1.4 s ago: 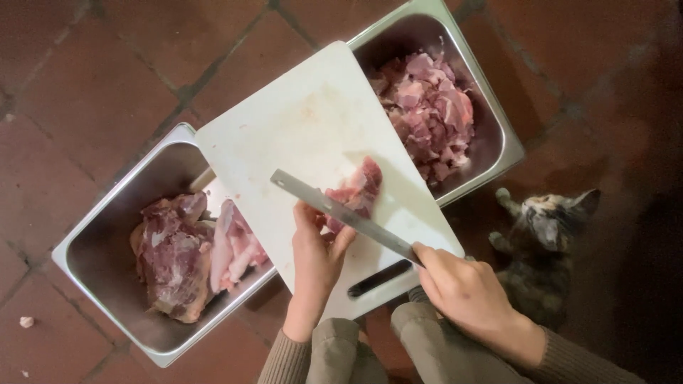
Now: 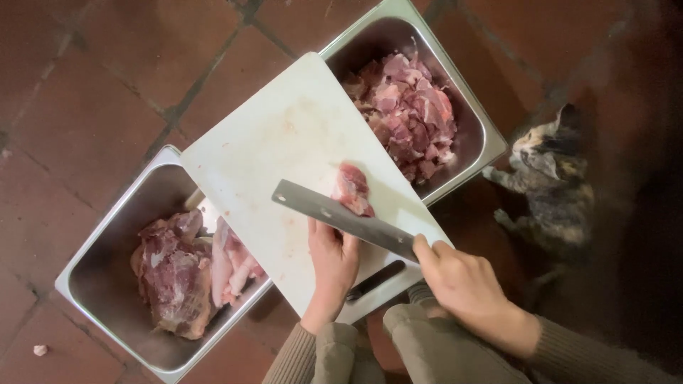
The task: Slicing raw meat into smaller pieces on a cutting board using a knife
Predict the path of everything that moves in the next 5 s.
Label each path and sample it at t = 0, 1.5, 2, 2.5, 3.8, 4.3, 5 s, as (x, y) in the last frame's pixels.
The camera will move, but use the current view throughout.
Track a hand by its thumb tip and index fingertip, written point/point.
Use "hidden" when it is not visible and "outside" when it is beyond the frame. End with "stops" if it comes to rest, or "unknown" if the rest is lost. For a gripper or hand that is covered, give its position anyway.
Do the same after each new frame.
steel cleaver knife: (357, 225) (372, 218) (361, 211) (432, 145) (311, 196) (609, 90) (364, 205)
thick chunk of raw red meat: (348, 205) (348, 227) (322, 223) (290, 215) (316, 238) (271, 246) (271, 246)
rounded piece of raw pink meat: hidden (353, 186) (353, 186) (346, 173) (307, 170) (305, 162) (328, 196)
left hand: (351, 219)/(348, 212) (341, 226)/(344, 217) (303, 227)/(308, 214) (361, 189)/(351, 179) (342, 251)/(326, 228) (351, 173)/(327, 171) (340, 197)/(332, 184)
right hand: (436, 266)/(423, 240) (449, 248)/(437, 241) (433, 240)/(424, 234) (459, 221)/(463, 232) (381, 221)/(371, 216) (550, 187)/(563, 223) (433, 257)/(419, 227)

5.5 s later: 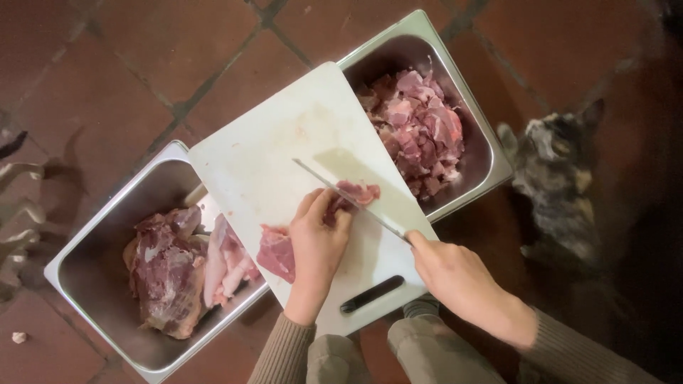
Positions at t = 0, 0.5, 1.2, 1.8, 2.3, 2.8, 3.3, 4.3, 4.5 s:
steel cleaver knife: (361, 206) (355, 193) (306, 179) (304, 174) (355, 208) (343, 223) (377, 176) (366, 204) (395, 183)
thick chunk of raw red meat: (276, 252) (276, 252) (276, 252) (276, 252) (300, 253) (288, 253) (272, 253) stops
rounded piece of raw pink meat: (335, 207) (327, 208) (326, 213) (324, 213) (297, 212) (299, 214) (278, 207) stops
small strip of raw pink meat: (360, 193) (360, 193) (360, 193) (360, 193) (360, 193) (360, 193) (327, 195) (342, 193) (348, 193)
left hand: (337, 212)/(340, 193) (329, 212)/(329, 197) (335, 214)/(329, 201) (332, 219)/(330, 212) (273, 212)/(283, 208) (309, 220)/(292, 206) (342, 215)/(329, 192) (348, 212)/(347, 207) (349, 186)/(342, 188)
right hand: (420, 255)/(412, 244) (401, 240)/(400, 235) (371, 234)/(357, 221) (355, 228)/(347, 196) (408, 261)/(399, 251) (394, 271)/(389, 263) (413, 246)/(413, 234) (448, 249)/(418, 215) (442, 242)/(430, 221)

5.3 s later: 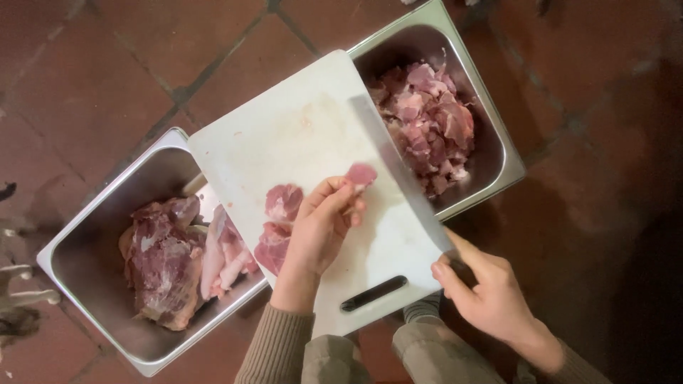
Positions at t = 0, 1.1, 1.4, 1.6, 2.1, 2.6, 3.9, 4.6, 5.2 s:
steel cleaver knife: (408, 187) (378, 222) (398, 230) (383, 223) (409, 207) (389, 230) (441, 177) (374, 208) (445, 165)
small strip of raw pink meat: (359, 181) (352, 211) (350, 216) (349, 212) (347, 216) (349, 228) (378, 210) (371, 196) hidden
left hand: (351, 188)/(351, 193) (346, 217)/(355, 221) (347, 222)/(355, 232) (348, 218)/(353, 230) (339, 209)/(349, 209) (343, 215)/(352, 220) (372, 211)/(375, 216) (346, 222)/(347, 211) (300, 221)/(286, 206)
right hand: (439, 267)/(437, 226) (444, 278)/(425, 237) (460, 287)/(440, 246) (448, 274)/(430, 235) (483, 271)/(459, 238) (462, 280)/(442, 246) (501, 245)/(476, 217) (427, 262)/(415, 226) (485, 233)/(459, 221)

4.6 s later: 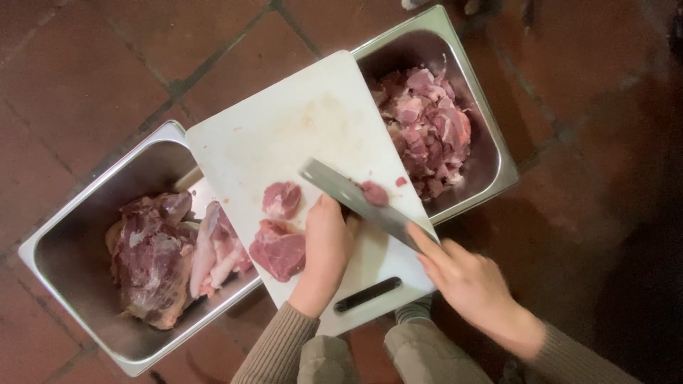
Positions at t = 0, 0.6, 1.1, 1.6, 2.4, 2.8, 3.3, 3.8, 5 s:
steel cleaver knife: (371, 208) (443, 167) (433, 173) (413, 181) (408, 185) (408, 184) (398, 196) (393, 191) (397, 189)
rounded piece of raw pink meat: (281, 199) (283, 197) (286, 194) (353, 189) (353, 180) (361, 198) (350, 185) (350, 195) (363, 195)
left hand: (343, 221)/(344, 210) (307, 214)/(294, 199) (296, 209)/(273, 190) (365, 211)/(343, 176) (362, 172)/(354, 194) (360, 206)/(355, 200) (372, 202)/(341, 173) (365, 198)/(353, 186) (353, 192)/(356, 191)
right hand: (423, 262)/(412, 227) (481, 235)/(456, 223) (472, 243)/(446, 228) (439, 252)/(437, 223) (442, 254)/(435, 229) (440, 255)/(431, 233) (430, 259)/(423, 235) (430, 260)/(420, 235) (441, 259)/(434, 229)

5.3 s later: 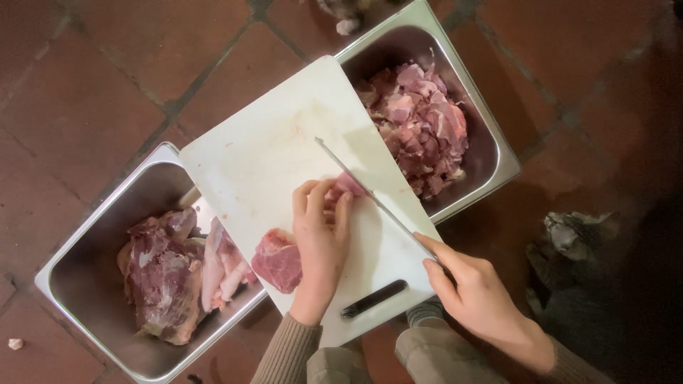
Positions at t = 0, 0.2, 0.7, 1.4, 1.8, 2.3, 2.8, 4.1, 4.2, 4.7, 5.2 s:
steel cleaver knife: (378, 202) (367, 202) (368, 208) (335, 182) (366, 210) (383, 160) (407, 142) (402, 164) (398, 180) (357, 207) (362, 213)
left hand: (347, 196)/(340, 182) (346, 197)/(334, 177) (340, 196)/(336, 183) (343, 199)/(351, 189) (346, 196)/(341, 181) (345, 200)/(331, 190) (339, 200)/(342, 200) (339, 199)/(341, 200) (341, 197)/(346, 202) (339, 198)/(339, 193) (337, 200)/(334, 191)
right hand: (431, 265)/(419, 237) (429, 263)/(414, 233) (429, 275)/(418, 242) (389, 241)/(379, 221) (424, 269)/(412, 246) (426, 226)/(415, 208) (448, 215)/(440, 196) (444, 236)/(434, 206) (434, 250)/(420, 221) (408, 267)/(394, 245) (417, 275)/(406, 251)

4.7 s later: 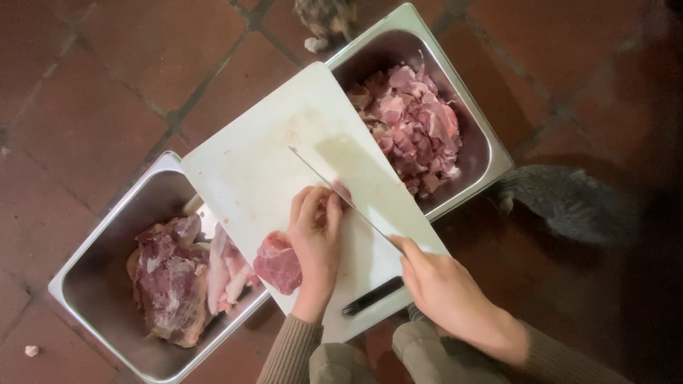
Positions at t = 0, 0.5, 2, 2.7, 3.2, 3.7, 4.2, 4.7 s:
steel cleaver knife: (352, 207) (359, 213) (351, 213) (386, 148) (375, 190) (462, 117) (550, 91) (357, 191)
left hand: (334, 198)/(334, 194) (332, 201)/(330, 192) (332, 203)/(327, 195) (343, 204)/(334, 197) (336, 197)/(328, 206) (345, 215)/(341, 193) (332, 197)/(326, 187) (331, 196)/(329, 186)
right hand: (403, 264)/(390, 243) (413, 271)/(402, 249) (409, 269)/(396, 248) (426, 215)/(422, 202) (423, 250)/(407, 242) (484, 201)/(484, 224) (537, 164)/(556, 192) (407, 242)/(401, 243)

